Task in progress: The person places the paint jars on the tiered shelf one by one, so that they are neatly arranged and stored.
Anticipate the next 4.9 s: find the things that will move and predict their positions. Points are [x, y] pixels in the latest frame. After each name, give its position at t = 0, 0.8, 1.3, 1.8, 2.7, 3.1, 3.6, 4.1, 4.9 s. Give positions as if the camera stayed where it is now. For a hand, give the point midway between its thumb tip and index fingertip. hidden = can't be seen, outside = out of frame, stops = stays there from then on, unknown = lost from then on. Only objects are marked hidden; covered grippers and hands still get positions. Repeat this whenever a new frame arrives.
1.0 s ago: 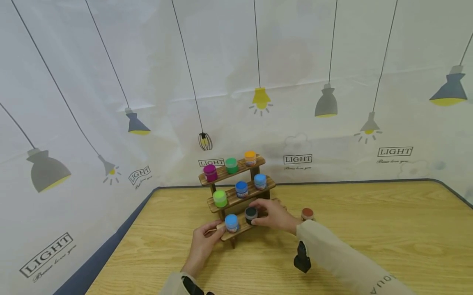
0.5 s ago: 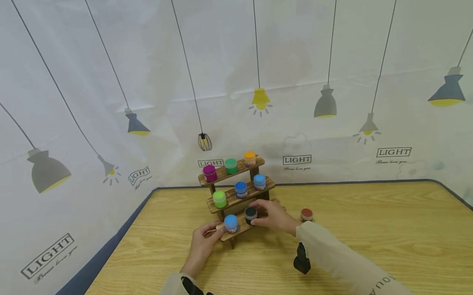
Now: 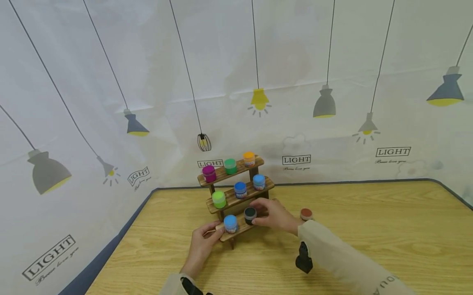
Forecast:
reddish-brown paint jar: [306, 215] [306, 215] [306, 215] [306, 216] [306, 215] [306, 215] [309, 214] [304, 213] [286, 208]
right hand: [251, 211] [278, 204] [299, 199] [303, 206] [300, 212] [300, 213] [302, 211] [298, 209] [281, 206]

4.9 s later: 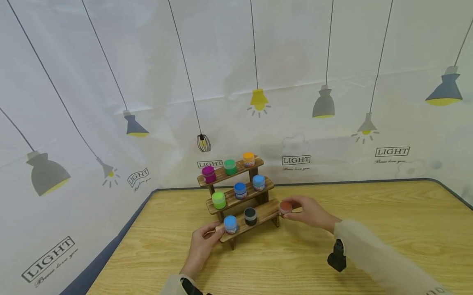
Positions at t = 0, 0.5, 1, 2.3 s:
reddish-brown paint jar: [285, 208] [276, 205] [271, 205] [269, 207]
right hand: [281, 207] [272, 202] [268, 202] [267, 205]

